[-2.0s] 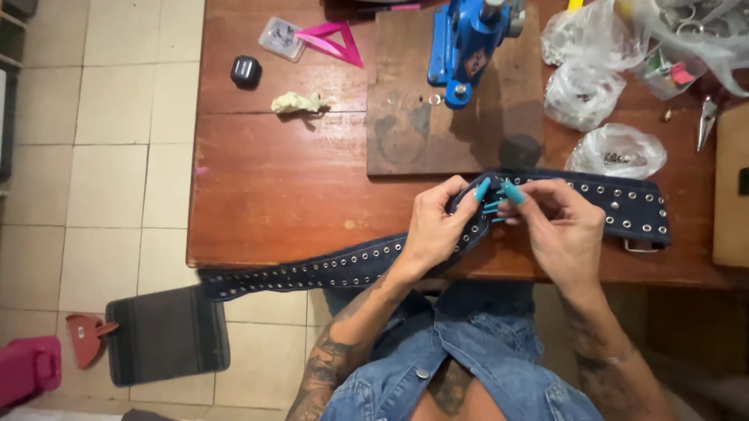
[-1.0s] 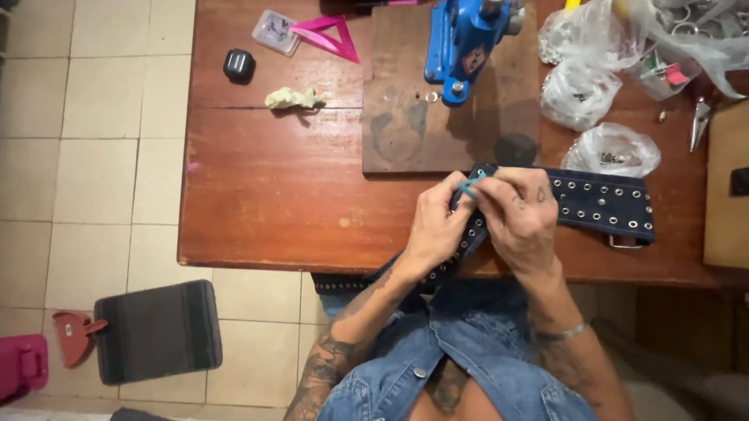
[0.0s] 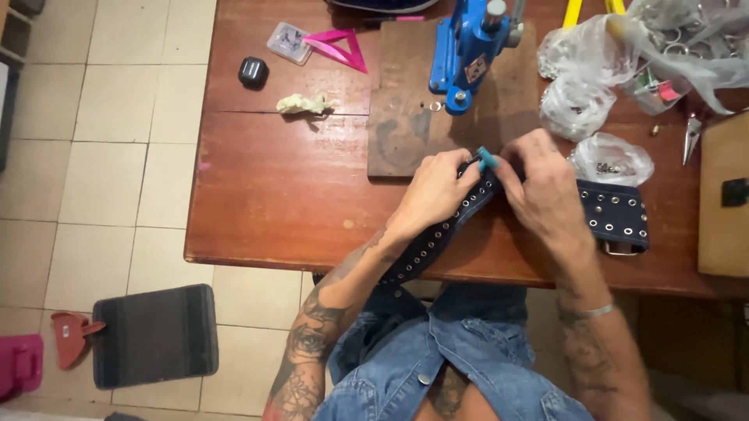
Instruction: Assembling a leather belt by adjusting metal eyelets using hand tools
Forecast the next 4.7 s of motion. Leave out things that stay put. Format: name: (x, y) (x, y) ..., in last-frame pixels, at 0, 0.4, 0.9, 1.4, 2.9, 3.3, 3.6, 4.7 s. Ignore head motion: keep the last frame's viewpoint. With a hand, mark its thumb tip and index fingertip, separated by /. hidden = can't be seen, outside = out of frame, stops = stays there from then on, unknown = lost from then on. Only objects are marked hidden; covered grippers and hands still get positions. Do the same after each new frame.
dark blue belt with metal eyelets: (470, 203) (469, 208) (468, 197) (478, 201) (482, 233) (482, 239) (483, 241) (488, 222)
left hand: (481, 166)/(472, 177) (489, 181)/(480, 181) (495, 175)/(480, 178) (480, 176)/(473, 184) (481, 201)/(476, 218) (487, 202)/(480, 220) stops
right hand: (491, 157)/(505, 156) (473, 171)/(483, 143) (478, 159)/(477, 147) (525, 141)/(533, 137) (497, 206)/(488, 225) (500, 203)/(495, 223) (501, 204)/(496, 223) (494, 209)/(483, 219)

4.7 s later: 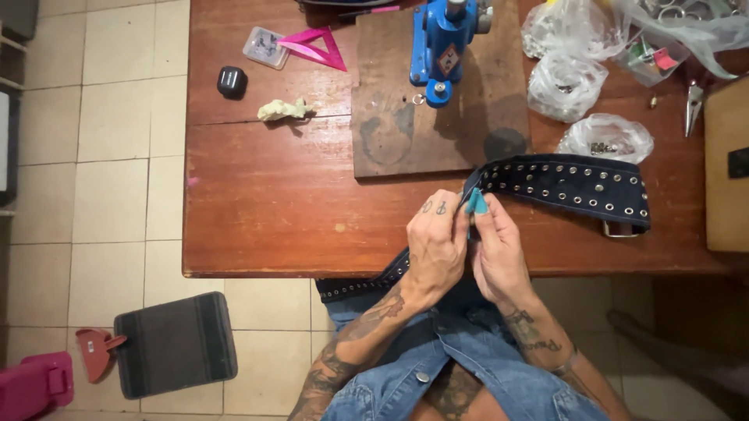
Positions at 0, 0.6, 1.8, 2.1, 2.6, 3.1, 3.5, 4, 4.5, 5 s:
dark blue belt with metal eyelets: (470, 216) (464, 206) (381, 125) (387, 102) (387, 112) (399, 111) (409, 110) (379, 144) (374, 163) (369, 169)
left hand: (467, 201)/(465, 214) (461, 206)/(460, 215) (402, 88)/(368, 103) (406, 62)/(378, 77) (401, 76)/(390, 83) (430, 122)/(423, 49) (388, 103)/(420, 78) (385, 108)/(420, 75) (399, 107)/(419, 79) (401, 105)/(418, 83)
right hand: (477, 202)/(467, 213) (471, 204)/(459, 218) (458, 69)/(473, 99) (469, 50)/(471, 64) (458, 78)/(474, 67) (454, 81)/(470, 70) (455, 78)/(466, 65) (453, 97)/(460, 51) (446, 109)/(436, 84) (454, 88)/(430, 81)

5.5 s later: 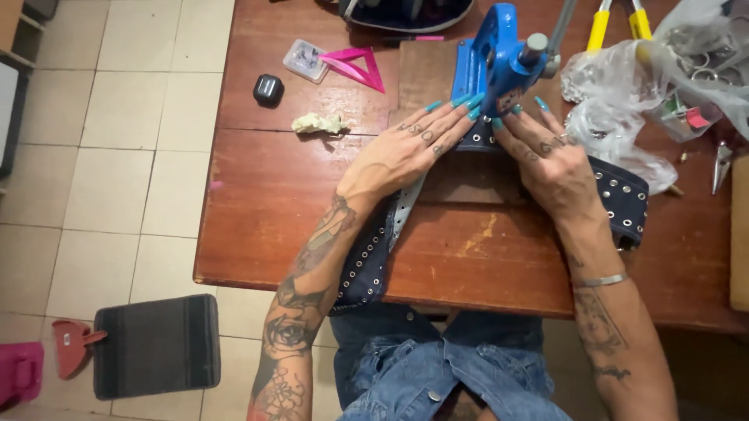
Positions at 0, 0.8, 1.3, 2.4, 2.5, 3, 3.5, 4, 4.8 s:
dark blue belt with metal eyelets: (410, 193) (419, 190) (421, 187) (425, 186) (424, 184) (440, 142) (451, 157) (457, 234) (477, 241)
metal lever of blue hand press: (563, 23) (563, 23) (587, 9) (593, 27) outside (573, 25) stops
left hand: (448, 141)/(475, 120) (451, 150)/(491, 141) (434, 143)/(484, 138) (446, 151)/(487, 138) (449, 149)/(489, 140) (423, 157)/(435, 116) (411, 165)/(423, 146) (330, 245)/(330, 235) (190, 217)/(181, 220)
right hand: (512, 143)/(491, 131) (542, 182)/(537, 142) (702, 13)/(661, 32) (704, 53)/(691, 17) (708, 45)/(685, 21) (511, 170)/(535, 90) (583, 150)/(570, 133) (678, 294)/outside (720, 282)/(703, 258)

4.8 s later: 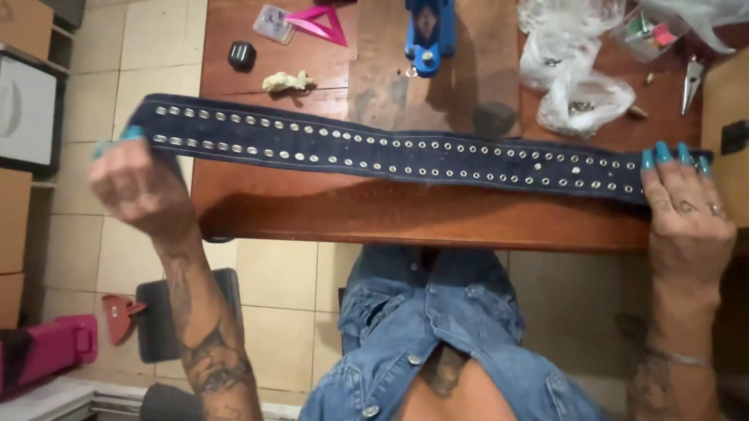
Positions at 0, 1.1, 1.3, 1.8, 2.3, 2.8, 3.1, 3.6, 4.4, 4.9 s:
dark blue belt with metal eyelets: (415, 157) (419, 154) (419, 154) (419, 154) (419, 154) (419, 154) (419, 154) (419, 154) (419, 154) (432, 156)
small clear plastic bag of rivet posts: (555, 61) (555, 61) (539, 59) (551, 48) (535, 47) (544, 42) (554, 45) stops
left hand: (153, 142)/(143, 142) (396, 191)/(405, 178) (414, 184)/(423, 172) (416, 181)/(421, 168) (419, 194)/(424, 178) (412, 198)/(415, 185) (412, 197)/(413, 183) (430, 190)/(431, 179) (417, 195)/(419, 184) (474, 186)/(470, 148)
right hand: (665, 181)/(649, 159) (579, 36)/(573, 20) (540, 57)/(559, 38) (558, 43)/(571, 37) (547, 61)/(534, 44) (573, 49)/(554, 36) (573, 26)/(576, 11) (646, 51)/(655, 43) (620, 38)/(632, 39) (519, 197)/(526, 195)

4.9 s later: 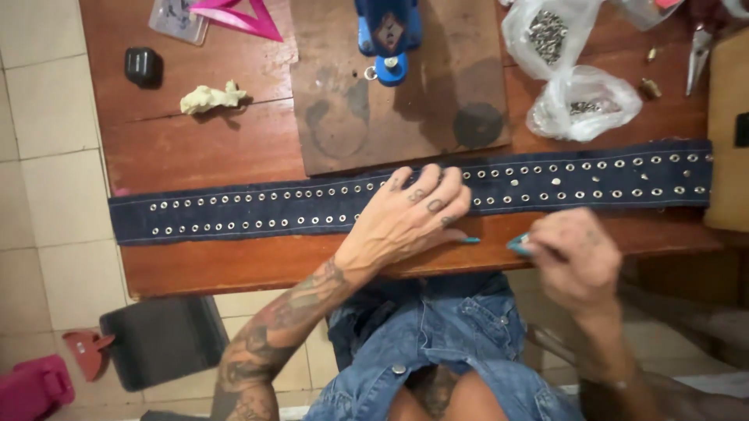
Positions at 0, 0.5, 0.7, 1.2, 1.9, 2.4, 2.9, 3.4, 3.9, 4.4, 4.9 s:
dark blue belt with metal eyelets: (415, 196) (436, 205) (441, 209) (436, 214) (439, 215) (442, 228) (443, 226) (431, 227) (419, 217) (411, 228) (404, 235)
left hand: (471, 231)/(462, 187) (471, 180)/(468, 193) (471, 183)/(473, 206) (466, 182)/(474, 205) (470, 181)/(485, 176) (462, 186)/(478, 181) (469, 184)/(479, 187) (459, 184)/(475, 187) (442, 192)/(454, 202) (445, 209)/(458, 187) (438, 227)/(441, 209)
right hand: (527, 242)/(534, 238) (524, 220)/(506, 234) (514, 200)/(497, 215) (493, 190)/(481, 206) (501, 183)/(485, 200) (496, 182)/(483, 198) (489, 180)/(495, 194) (466, 190)/(507, 136) (465, 189)/(475, 160) (470, 184)/(471, 182) (455, 227)/(445, 214)

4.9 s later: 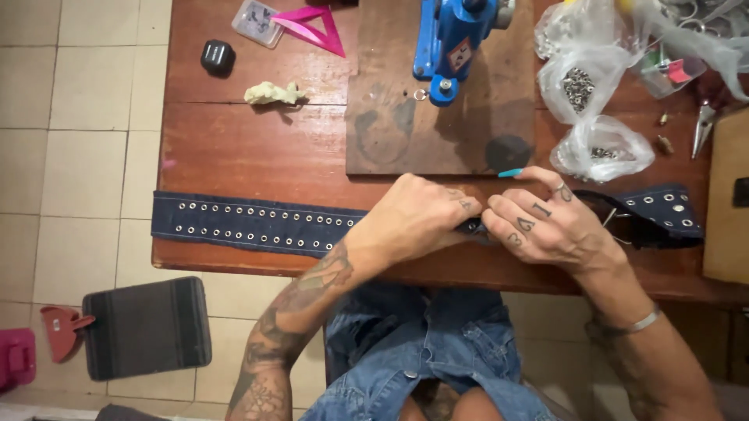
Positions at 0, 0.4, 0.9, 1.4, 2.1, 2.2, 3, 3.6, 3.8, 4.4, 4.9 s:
dark blue belt with metal eyelets: (439, 230) (439, 232) (438, 221) (439, 214) (424, 216) (421, 215) (419, 217) (415, 213) (411, 211) (405, 213) (409, 209)
clear plastic bag of silver rivet caps: (579, 29) (579, 29) (579, 29) (579, 29) (595, 28) (591, 24) (599, 28) (586, 25) stops
left hand: (469, 229)/(475, 213) (471, 223)/(466, 227) (470, 211)/(469, 202) (470, 204)/(470, 207) (460, 202)/(458, 204) (459, 201)/(457, 203) (456, 201)/(454, 202) (448, 200)/(448, 200) (445, 195)/(445, 192) stops
right hand: (493, 222)/(483, 212) (493, 233)/(483, 224) (490, 245)/(491, 236) (635, 111)/(663, 101) (650, 22)/(661, 17) (641, 12)/(650, 7) (604, 24)/(622, 24) (671, 22)/(653, 8) (573, 92)/(572, 80) (491, 187)/(502, 186) (518, 177)/(512, 172)

